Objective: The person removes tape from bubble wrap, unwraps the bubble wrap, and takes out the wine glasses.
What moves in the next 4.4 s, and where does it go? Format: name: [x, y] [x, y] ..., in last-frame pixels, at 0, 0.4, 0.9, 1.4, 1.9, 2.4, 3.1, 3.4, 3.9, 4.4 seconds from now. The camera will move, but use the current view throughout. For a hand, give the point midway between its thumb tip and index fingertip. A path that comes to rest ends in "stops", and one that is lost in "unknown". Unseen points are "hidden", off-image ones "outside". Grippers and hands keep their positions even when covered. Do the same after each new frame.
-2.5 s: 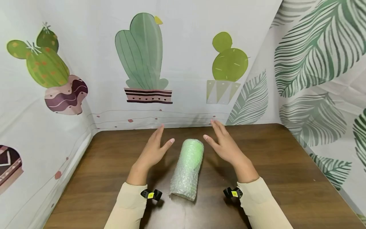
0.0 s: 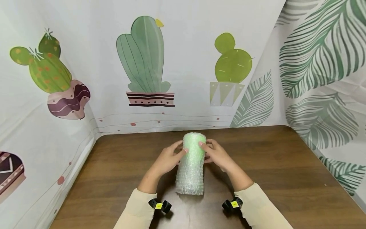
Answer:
green wine glass in bubble wrap: [191, 163] [193, 159] [196, 160] [196, 158] [198, 160] [198, 162] [189, 160] [191, 161] [191, 162] [188, 162]
left hand: [187, 145] [187, 141] [187, 141] [185, 139] [185, 136] [182, 134] [184, 136] stops

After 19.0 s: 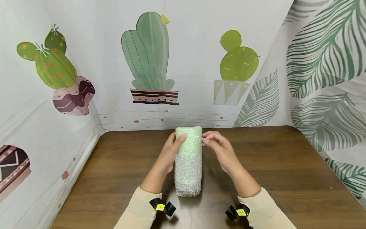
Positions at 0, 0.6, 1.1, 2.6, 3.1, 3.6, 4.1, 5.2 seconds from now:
strip of clear tape: [201, 139] [203, 140] [202, 142] [201, 141] [201, 141] [201, 141] [198, 140] [198, 147]

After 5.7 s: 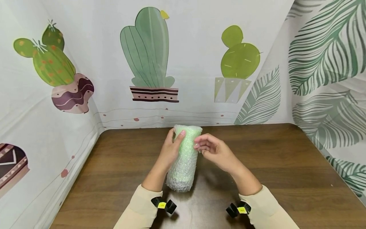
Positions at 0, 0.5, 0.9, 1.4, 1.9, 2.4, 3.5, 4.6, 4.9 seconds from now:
strip of clear tape: [198, 148] [197, 147] [198, 144] [199, 142] [202, 141] stops
right hand: [199, 147] [198, 146] [199, 147] [201, 144] [205, 143] [203, 141] [207, 143] stops

